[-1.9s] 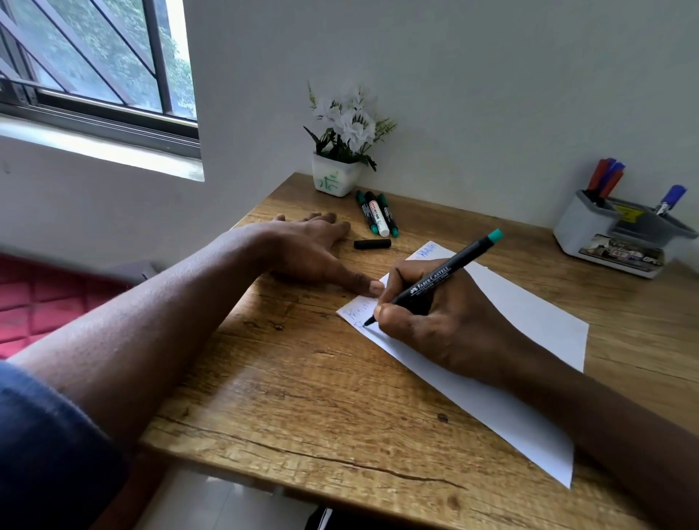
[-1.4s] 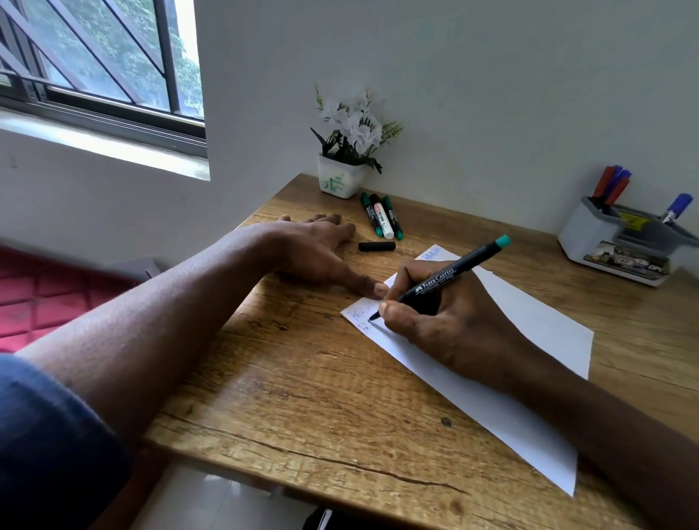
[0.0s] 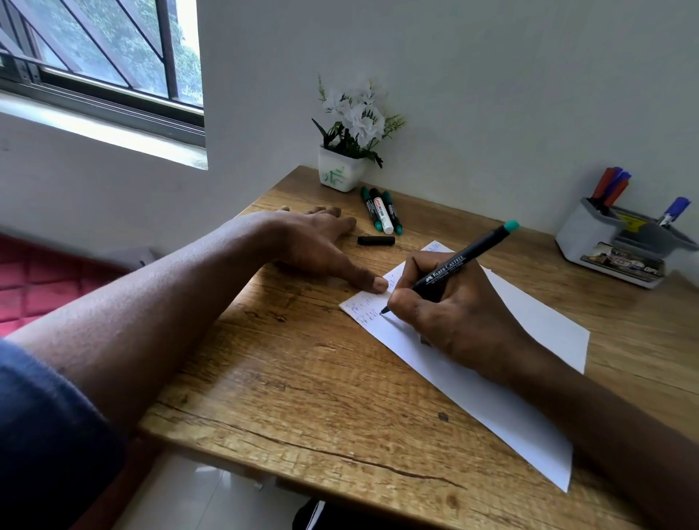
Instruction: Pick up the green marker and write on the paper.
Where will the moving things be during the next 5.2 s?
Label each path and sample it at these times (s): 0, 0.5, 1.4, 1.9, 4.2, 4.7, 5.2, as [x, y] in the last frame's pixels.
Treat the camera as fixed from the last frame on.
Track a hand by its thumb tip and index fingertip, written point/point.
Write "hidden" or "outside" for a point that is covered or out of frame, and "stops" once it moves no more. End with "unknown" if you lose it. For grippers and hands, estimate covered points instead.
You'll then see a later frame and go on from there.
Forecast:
black marker with teal end: [450, 267] [450, 264] [506, 249] [519, 241] outside [676, 220] [676, 220]
slim black marker cap: [376, 240] [376, 240] [379, 242] [405, 218] outside [686, 208] [686, 208]
left hand: [383, 281]/[356, 219] [383, 281]/[356, 219] [375, 240]/[390, 231] [388, 220]/[405, 212] unknown
right hand: [381, 292]/[397, 304] [382, 289]/[402, 301] [471, 225]/[441, 232] [477, 222]/[466, 222] outside [663, 234]/[696, 241] [617, 182]/[601, 177]

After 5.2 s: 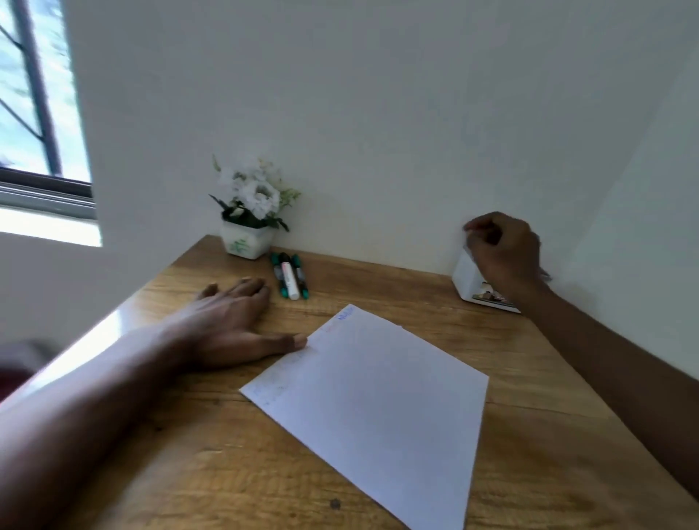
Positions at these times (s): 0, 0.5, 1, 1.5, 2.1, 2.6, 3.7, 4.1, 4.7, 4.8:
green marker: [300, 276] [299, 277] [337, 240] [343, 312] [343, 307] [367, 312] [344, 332] stops
green marker cap: [296, 261] [307, 238] [319, 214] [319, 302] [309, 294] [276, 307] [269, 310] stops
left hand: [310, 336]/[276, 289] [304, 336]/[274, 282] [303, 324]/[271, 274] [306, 304]/[320, 280] [297, 292]/[309, 276] [273, 309]/[271, 293] [295, 354]/[256, 291] [291, 350]/[258, 288] [289, 349]/[259, 292] [289, 349]/[258, 295]
right hand: [476, 234]/[465, 231] [286, 265]/[301, 261] [332, 231]/[329, 231] [332, 312]/[323, 318] [337, 307]/[319, 276] [368, 302]/[329, 286] [294, 360]/[303, 369] stops

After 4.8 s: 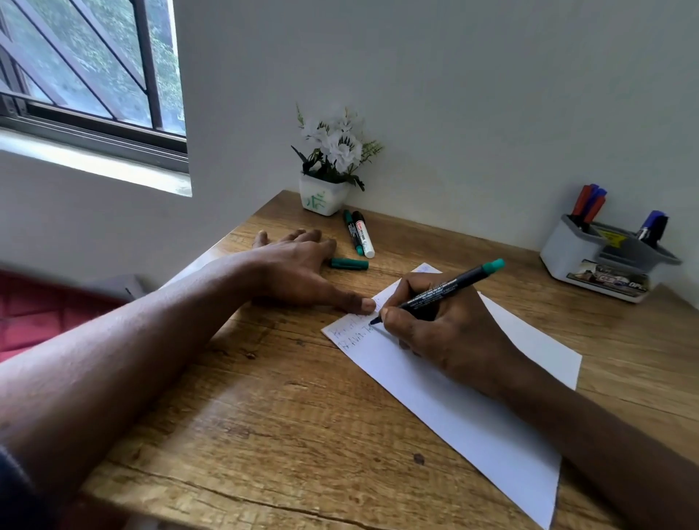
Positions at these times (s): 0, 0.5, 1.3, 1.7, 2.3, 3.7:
green marker: [438, 292] [441, 289] [447, 288] [447, 288] [443, 288] [489, 260]
green marker cap: [349, 263] [349, 263] [349, 263] [349, 263] [349, 263] [402, 264]
left hand: [371, 303]/[336, 250] [371, 302]/[337, 249] [370, 300]/[337, 249] [370, 301]/[338, 245] [371, 299]/[339, 248] [391, 263]/[397, 262]
right hand: [379, 314]/[391, 323] [382, 309]/[393, 320] [388, 305]/[398, 313] [389, 303]/[397, 312] [391, 296]/[393, 306] [450, 236]/[441, 263]

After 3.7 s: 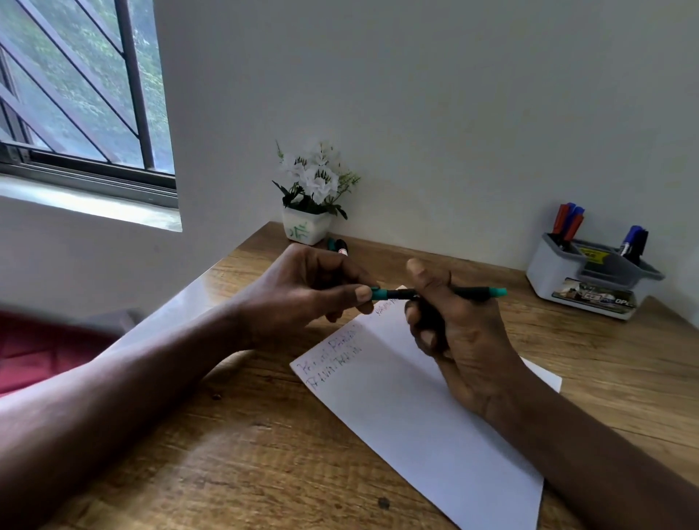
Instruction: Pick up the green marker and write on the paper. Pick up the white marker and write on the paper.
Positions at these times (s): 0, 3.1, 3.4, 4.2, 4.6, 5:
green marker: [439, 293] hidden [628, 248] stops
green marker cap: [374, 294] hidden [630, 239] stops
white marker: [343, 264] [343, 264] [343, 264] [394, 224] [407, 308] [415, 325]
thick black marker cap: [338, 245] [338, 245] [338, 245] [378, 212] [376, 291] [371, 299]
left hand: [362, 293]/[369, 292] [361, 321]/[336, 269] [356, 323]/[335, 266] [358, 298]/[339, 251] [363, 292]/[373, 271] [371, 301]/[373, 290]
right hand: [412, 266]/[408, 293] [565, 209]/[562, 212] [388, 247]/[387, 248] [391, 225]/[384, 219] [391, 306]/[389, 311] [386, 314]/[383, 312]

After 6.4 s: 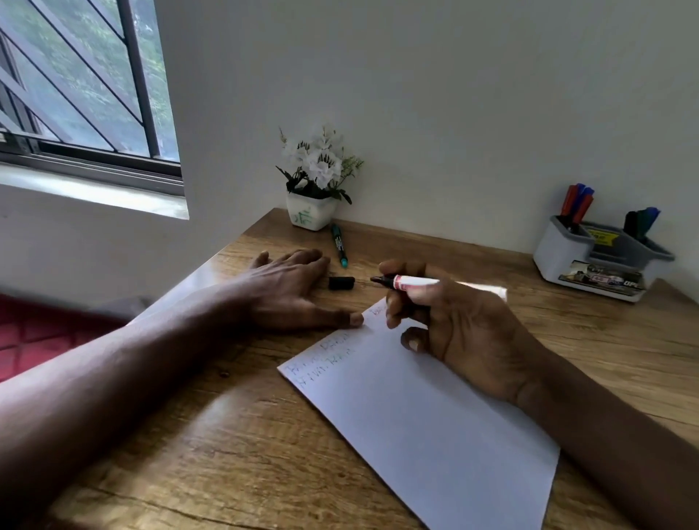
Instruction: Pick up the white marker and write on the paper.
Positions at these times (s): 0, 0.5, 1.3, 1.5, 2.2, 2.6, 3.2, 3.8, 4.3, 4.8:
white marker: [442, 288] [423, 307] [426, 310] [420, 314] [424, 313] [422, 311] [431, 305] [448, 293] [454, 283] [447, 277]
thick black marker cap: [341, 283] [341, 283] [341, 283] [341, 283] [341, 283] [341, 283] [341, 283] [341, 283] [356, 262] [371, 275]
left hand: [358, 312]/[330, 257] [355, 314]/[332, 260] [361, 319]/[335, 261] [355, 315]/[334, 263] [356, 315]/[335, 260] [356, 314]/[335, 260] [357, 313]/[335, 261] [359, 311]/[340, 259] [357, 271]/[361, 260] [373, 286]/[374, 272]
right hand: [410, 296]/[377, 279] [366, 330]/[386, 337] [367, 335]/[386, 338] [358, 335]/[379, 338] [364, 334]/[382, 339] [368, 326]/[380, 330] [377, 320]/[385, 324] [400, 293]/[399, 297] [435, 274]/[406, 279] [425, 259]/[416, 284]

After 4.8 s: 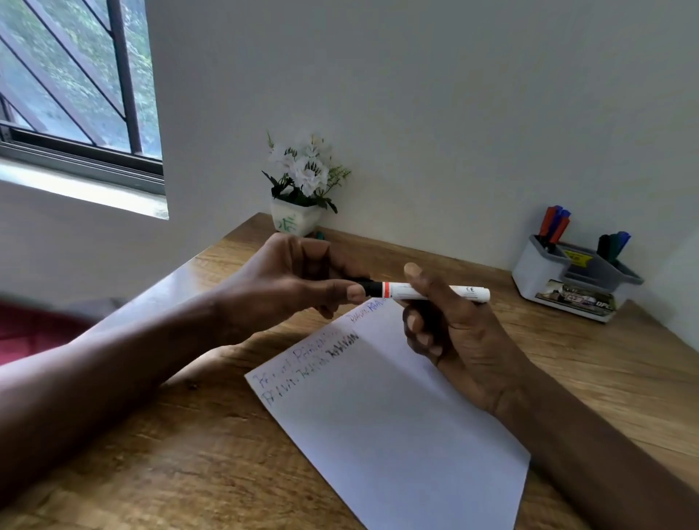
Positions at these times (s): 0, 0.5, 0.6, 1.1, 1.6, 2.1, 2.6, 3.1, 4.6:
white marker: [428, 292] [439, 292] [437, 291] [495, 240] [684, 229] [619, 260] stops
thick black marker cap: [352, 286] [369, 290] [367, 291] [465, 285] outside [626, 243] stops
green marker: [319, 235] [319, 235] [319, 235] [319, 235] [319, 235] [319, 235] [319, 235] [321, 249] [442, 313]
green marker cap: [319, 234] [319, 234] [319, 234] [319, 234] [319, 234] [319, 234] [319, 234] [320, 238] [341, 294]
left hand: [353, 298]/[356, 284] [379, 299]/[371, 294] [377, 295]/[370, 291] [366, 323]/[326, 266] [370, 321]/[332, 268] [368, 322]/[338, 268] [371, 322]/[337, 264] [365, 326]/[327, 260] [339, 297]/[337, 287]
right hand: [407, 273]/[396, 298] [411, 266]/[412, 292] [405, 265]/[401, 291] [484, 235]/[464, 248] [684, 216]/outside [625, 269]/[647, 266] [595, 226]/[588, 217] [326, 242]/[341, 240] [419, 283]/[412, 256]

